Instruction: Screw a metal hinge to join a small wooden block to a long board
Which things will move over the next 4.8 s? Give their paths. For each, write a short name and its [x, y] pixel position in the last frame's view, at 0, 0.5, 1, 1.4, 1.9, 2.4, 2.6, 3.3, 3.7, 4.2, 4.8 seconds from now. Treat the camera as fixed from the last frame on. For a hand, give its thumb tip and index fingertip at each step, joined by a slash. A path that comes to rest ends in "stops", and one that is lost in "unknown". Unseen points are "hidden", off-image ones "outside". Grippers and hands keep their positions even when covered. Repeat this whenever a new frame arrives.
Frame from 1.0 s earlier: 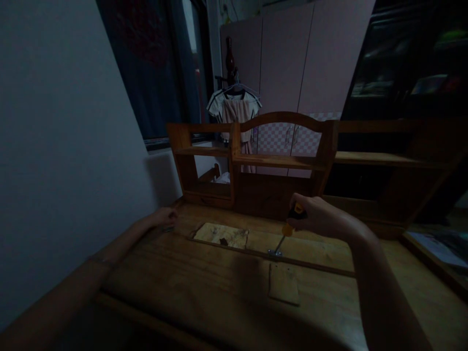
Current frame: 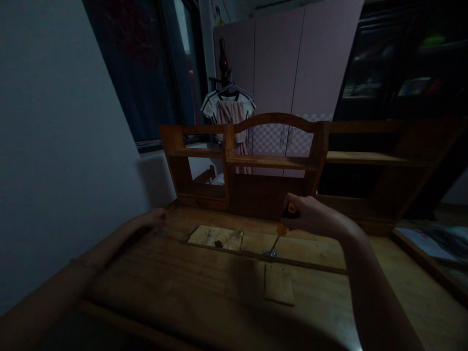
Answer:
yellow and black screwdriver: [284, 225] [283, 224] [283, 224] [288, 215] [279, 220] [278, 221] [277, 221] [267, 220] stops
left hand: [175, 217]/[170, 216] [267, 243]/[266, 240] [267, 249]/[267, 248] [266, 250]/[266, 247] [265, 249]/[265, 247] [266, 249]/[266, 246] [267, 250]/[268, 247] [268, 257]/[264, 250] [268, 258]/[263, 250] [265, 260]/[262, 246] [264, 258]/[263, 244]
right hand: [285, 220]/[289, 214] [285, 219]/[289, 213] [284, 219]/[289, 212] [290, 212]/[294, 203] [283, 216]/[286, 206] [282, 217]/[285, 207] [279, 216]/[282, 207] [266, 210]/[264, 201] [263, 209]/[264, 199] [264, 203]/[263, 190] [267, 201]/[263, 189]

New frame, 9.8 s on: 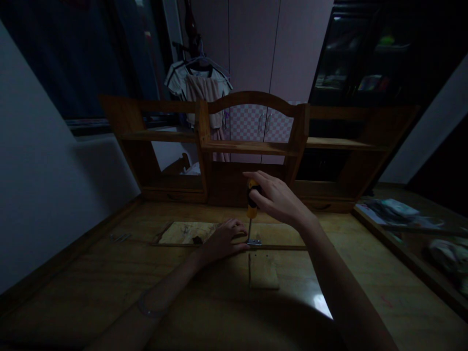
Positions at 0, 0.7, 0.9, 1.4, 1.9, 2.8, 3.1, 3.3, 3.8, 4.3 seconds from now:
right hand: [250, 190]/[244, 174] [249, 185]/[242, 171] [254, 185]/[243, 169] [252, 184]/[241, 170] [253, 184]/[255, 182] [253, 184]/[256, 181] [253, 185]/[252, 181] [254, 186]/[253, 183] [255, 184]/[257, 184] [251, 187]/[250, 181]

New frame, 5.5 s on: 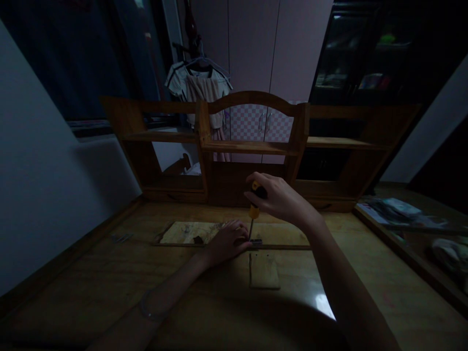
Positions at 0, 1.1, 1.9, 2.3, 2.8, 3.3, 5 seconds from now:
yellow and black screwdriver: [254, 209] [251, 207] [254, 203] [251, 204] [253, 203] [285, 181] [327, 183]
left hand: [252, 245]/[248, 240] [246, 250]/[246, 228] [245, 248]/[245, 227] [246, 248]/[245, 227] [245, 249]/[245, 226] [244, 250]/[245, 223] unknown
right hand: [249, 195]/[247, 183] [245, 194]/[242, 175] [247, 188]/[253, 180] [250, 195]/[244, 177] [252, 190]/[247, 173] [293, 166]/[292, 141] [336, 162]/[334, 134]

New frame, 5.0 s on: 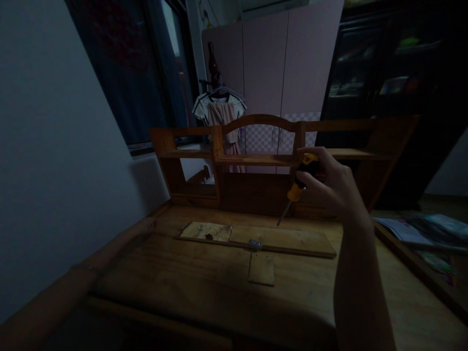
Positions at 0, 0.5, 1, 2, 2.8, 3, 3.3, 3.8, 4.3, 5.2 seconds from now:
yellow and black screwdriver: [297, 189] [299, 189] [298, 189] [278, 193] [281, 193] [280, 193] [273, 195] [259, 205] [259, 206] [258, 209]
right hand: [302, 173]/[301, 152] [304, 173]/[304, 152] [301, 174]/[301, 153] [280, 182]/[276, 165] [282, 180]/[280, 165] [282, 180]/[279, 165] [274, 184]/[271, 169] [258, 195]/[256, 185] [257, 196]/[256, 185] [253, 199]/[261, 194]

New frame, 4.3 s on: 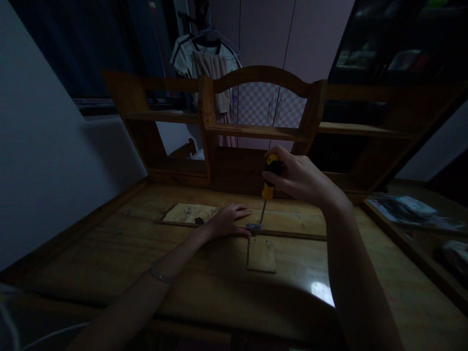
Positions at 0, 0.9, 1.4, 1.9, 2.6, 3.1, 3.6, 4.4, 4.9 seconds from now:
right hand: [267, 175]/[266, 161] [260, 179]/[271, 173] [260, 174]/[261, 168] [261, 173]/[259, 163] [261, 172]/[262, 163] [261, 173]/[266, 166] [262, 173]/[264, 165] [267, 175]/[267, 163] [267, 173]/[272, 166]

